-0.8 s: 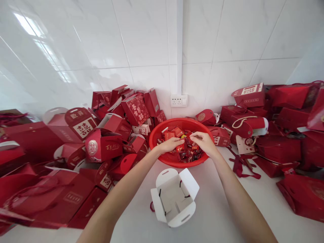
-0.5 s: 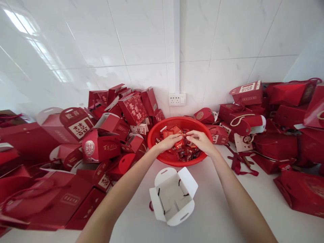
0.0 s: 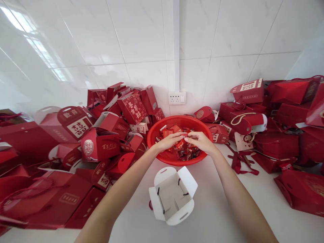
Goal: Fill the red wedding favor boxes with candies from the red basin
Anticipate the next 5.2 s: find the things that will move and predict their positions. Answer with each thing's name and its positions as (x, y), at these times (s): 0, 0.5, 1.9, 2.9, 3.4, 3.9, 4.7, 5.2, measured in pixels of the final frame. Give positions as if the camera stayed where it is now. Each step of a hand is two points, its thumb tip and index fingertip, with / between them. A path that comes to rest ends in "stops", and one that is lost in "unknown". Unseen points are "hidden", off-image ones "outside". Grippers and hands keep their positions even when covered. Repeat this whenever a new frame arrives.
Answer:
red wrapped candies: (186, 136) (195, 136) (202, 131) (197, 127) (196, 128) (196, 129) (195, 131) (192, 131)
red and white wrapped candy: hidden hidden hidden hidden hidden hidden (182, 133) (188, 128)
left hand: (185, 137)/(188, 135) (181, 139)/(180, 144) (182, 126)/(183, 122) (176, 139)/(178, 136) (178, 147)/(184, 144) (180, 137)/(177, 141) (179, 134)/(187, 132) (185, 129)/(192, 125)
right hand: (183, 140)/(184, 140) (185, 139)/(192, 139) (203, 125)/(203, 124) (195, 128)/(196, 123) (194, 129)/(195, 125) (195, 129)/(196, 127) (193, 127)/(194, 127) (190, 129)/(192, 130)

